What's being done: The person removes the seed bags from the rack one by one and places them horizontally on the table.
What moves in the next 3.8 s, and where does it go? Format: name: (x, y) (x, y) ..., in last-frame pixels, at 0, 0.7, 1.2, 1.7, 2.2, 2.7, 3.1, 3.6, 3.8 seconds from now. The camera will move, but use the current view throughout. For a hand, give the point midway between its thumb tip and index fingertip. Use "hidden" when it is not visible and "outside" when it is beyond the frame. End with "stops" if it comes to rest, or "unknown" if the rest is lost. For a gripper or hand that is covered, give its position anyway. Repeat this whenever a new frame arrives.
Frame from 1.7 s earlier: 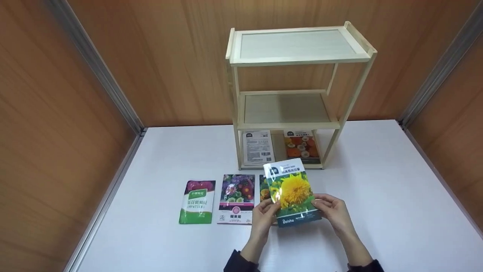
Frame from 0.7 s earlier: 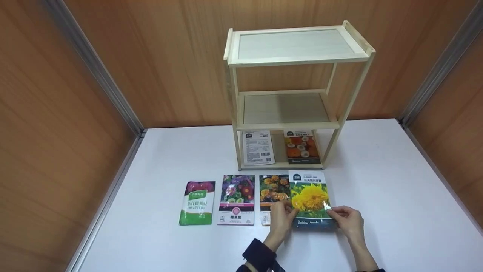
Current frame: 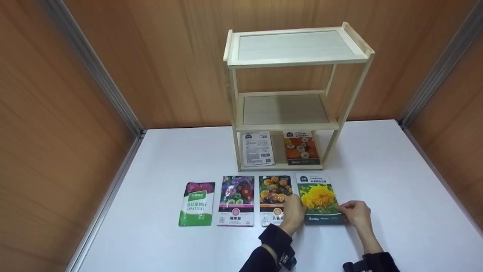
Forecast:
left hand: (300, 206) (301, 210) (299, 209) (273, 186) (253, 164) stops
right hand: (336, 210) (335, 213) (334, 205) (307, 186) (283, 166) (274, 159) (270, 161) (272, 161) (276, 162)

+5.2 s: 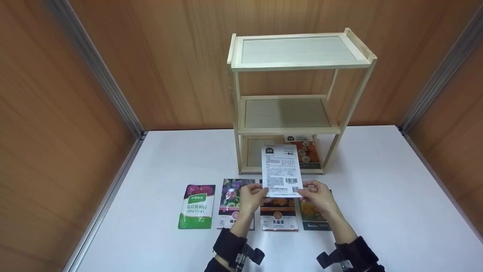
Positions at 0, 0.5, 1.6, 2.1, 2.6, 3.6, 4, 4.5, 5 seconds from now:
red salvia seed bag with white back: (281, 171) (285, 182) (297, 184) (296, 187) (298, 190) (295, 191) (297, 193) (300, 197) (321, 208)
left hand: (263, 189) (265, 200) (278, 203) (279, 207) (274, 186) (269, 189) (275, 197) (280, 204) (302, 215)
right hand: (296, 189) (298, 204) (296, 192) (296, 197) (296, 203) (306, 198) (312, 196) (316, 203) (337, 213)

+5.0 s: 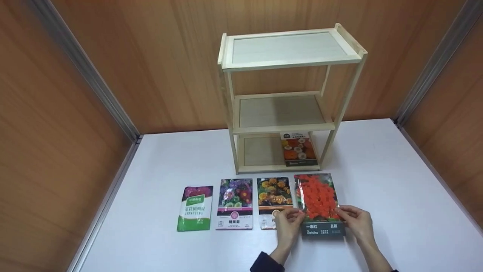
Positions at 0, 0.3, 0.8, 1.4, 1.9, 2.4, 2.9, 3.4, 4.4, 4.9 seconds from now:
red salvia seed bag with white back: (318, 205) (334, 203) (356, 200) stops
left hand: (300, 212) (315, 212) (338, 209) (345, 211) (345, 213) (347, 210) (325, 194) (297, 173) (292, 159) (291, 160)
right hand: (334, 208) (349, 209) (373, 204) (379, 204) (379, 207) (380, 206) (358, 190) (322, 175) unknown

